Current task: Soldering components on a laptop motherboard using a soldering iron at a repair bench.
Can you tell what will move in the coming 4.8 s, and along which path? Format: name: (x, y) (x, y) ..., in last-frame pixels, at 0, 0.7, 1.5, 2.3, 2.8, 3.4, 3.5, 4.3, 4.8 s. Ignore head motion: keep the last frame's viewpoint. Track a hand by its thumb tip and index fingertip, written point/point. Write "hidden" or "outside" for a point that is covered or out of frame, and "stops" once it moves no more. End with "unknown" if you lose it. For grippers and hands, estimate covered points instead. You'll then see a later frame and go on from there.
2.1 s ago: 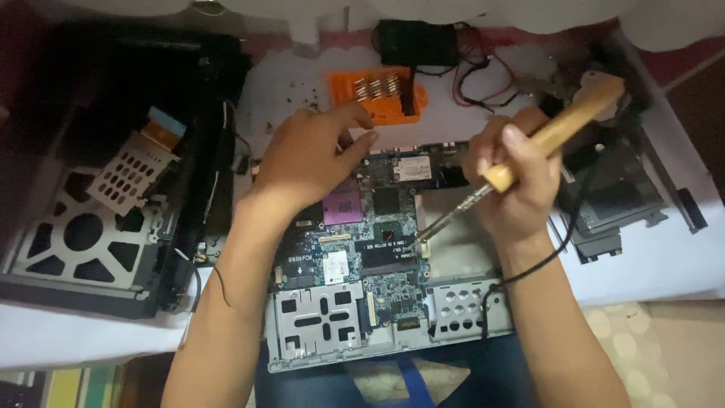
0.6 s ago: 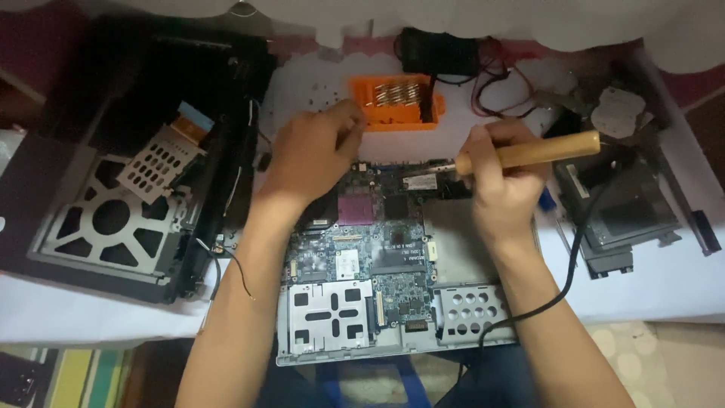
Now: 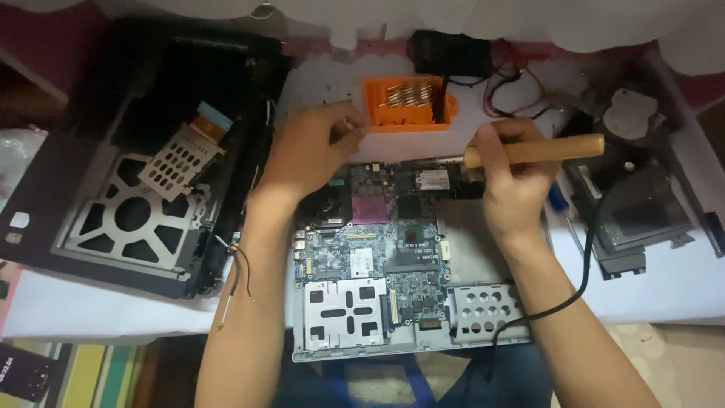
soldering iron with wooden handle: (503, 154) (509, 144) (586, 186) (492, 151) (481, 153) (482, 151) (485, 148) (495, 146) (495, 145)
left hand: (365, 129)/(370, 126) (381, 174)/(376, 162) (378, 170)/(378, 163) (353, 127)/(357, 116) (320, 115)/(338, 98) (322, 112)/(348, 116) (311, 108)/(343, 129) (334, 166)/(326, 160) (345, 204)/(319, 185)
right hand: (489, 121)/(482, 138) (496, 110)/(491, 131) (589, 156)/(595, 170) (491, 108)/(473, 142) (488, 115)/(456, 143) (500, 109)/(468, 138) (504, 105)/(476, 134) (515, 100)/(497, 121) (518, 99)/(496, 122)

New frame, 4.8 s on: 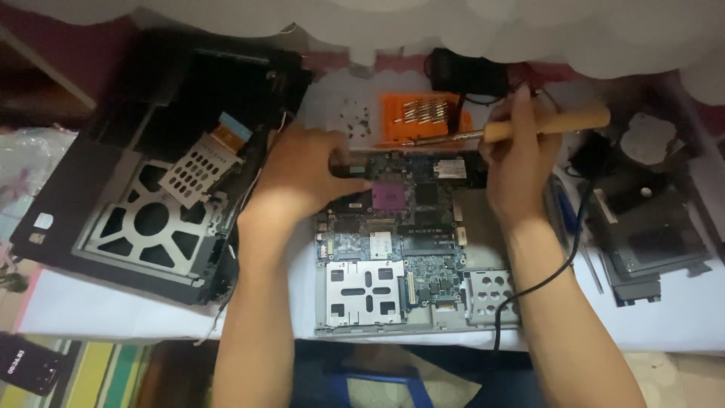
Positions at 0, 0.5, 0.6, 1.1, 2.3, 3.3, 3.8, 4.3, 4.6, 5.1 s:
soldering iron with wooden handle: (507, 129) (512, 133) (509, 133) (508, 132) (476, 141) (465, 138) (513, 121) stops
left hand: (369, 187)/(344, 170) (354, 170)/(347, 166) (354, 172)/(347, 167) (354, 169)/(345, 166) (368, 148)/(366, 148) (366, 145)/(360, 148) (375, 147)/(375, 140) (387, 142)/(391, 131) (397, 143)/(396, 132) (404, 140)/(398, 128)
right hand: (528, 86)/(508, 109) (531, 89)/(521, 110) (528, 89)/(511, 111) (528, 86)/(504, 116) (447, 115)/(448, 130) (434, 139)/(456, 127) (521, 95)/(509, 112) (518, 93)/(512, 106) (521, 90)/(513, 108) (518, 87)/(506, 108)

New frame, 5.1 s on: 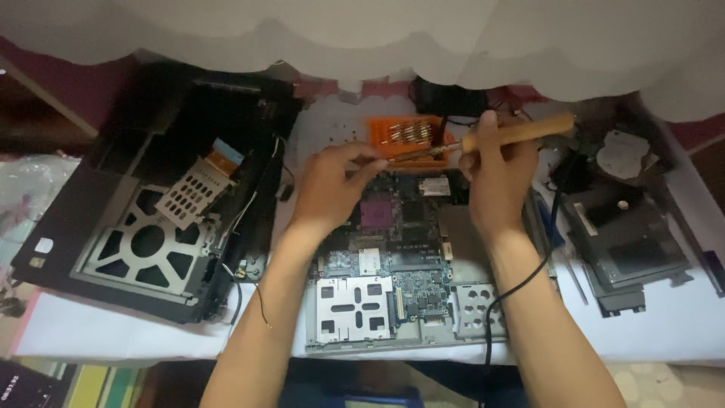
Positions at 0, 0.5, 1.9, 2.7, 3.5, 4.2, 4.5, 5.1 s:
soldering iron with wooden handle: (484, 139) (492, 137) (503, 134) (510, 129) (547, 145) (552, 161) stops
left hand: (386, 161)/(382, 150) (371, 138)/(368, 135) (362, 142)/(364, 141) (390, 172)/(386, 163) stops
right hand: (489, 110)/(479, 129) (505, 110)/(497, 129) (529, 104)/(523, 119) (508, 115)/(498, 126) (531, 128)/(533, 148) (533, 144)/(529, 155) (533, 148)/(529, 156) (525, 149)/(524, 157)

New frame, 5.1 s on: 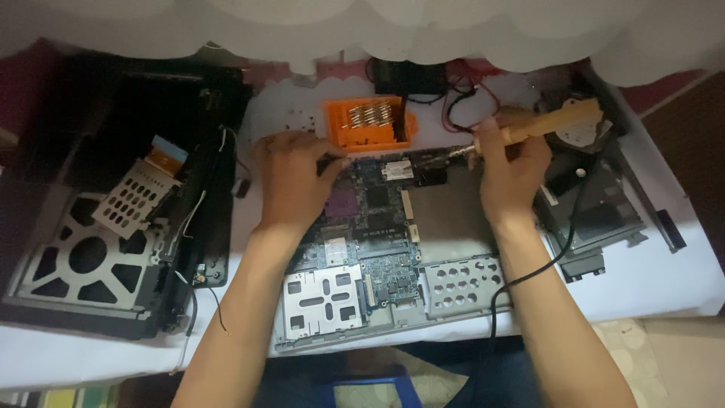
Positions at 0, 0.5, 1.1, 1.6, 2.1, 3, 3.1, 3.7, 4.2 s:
right hand: (482, 124)/(482, 132) (489, 125)/(484, 136) (483, 124)/(483, 138) (491, 123)/(488, 136) (483, 126)/(483, 136) (496, 123)/(491, 134) (486, 128)/(482, 139) (479, 130)/(481, 135) (508, 122)/(504, 128)

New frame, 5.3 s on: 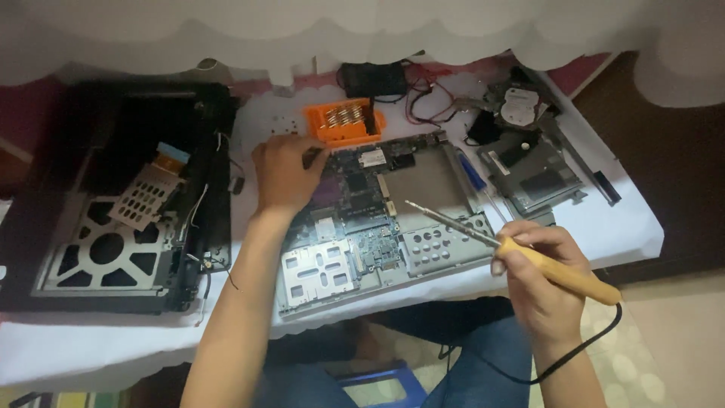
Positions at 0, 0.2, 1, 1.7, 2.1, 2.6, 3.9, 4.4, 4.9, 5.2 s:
soldering iron with wooden handle: (515, 252) (514, 242) (460, 193) (464, 224) stops
right hand: (510, 254)/(518, 243) (494, 245)/(502, 233) (447, 186)/(457, 188) (451, 214)/(465, 223) (450, 212)/(464, 222) (448, 211)/(463, 222) (448, 210)/(460, 220) stops

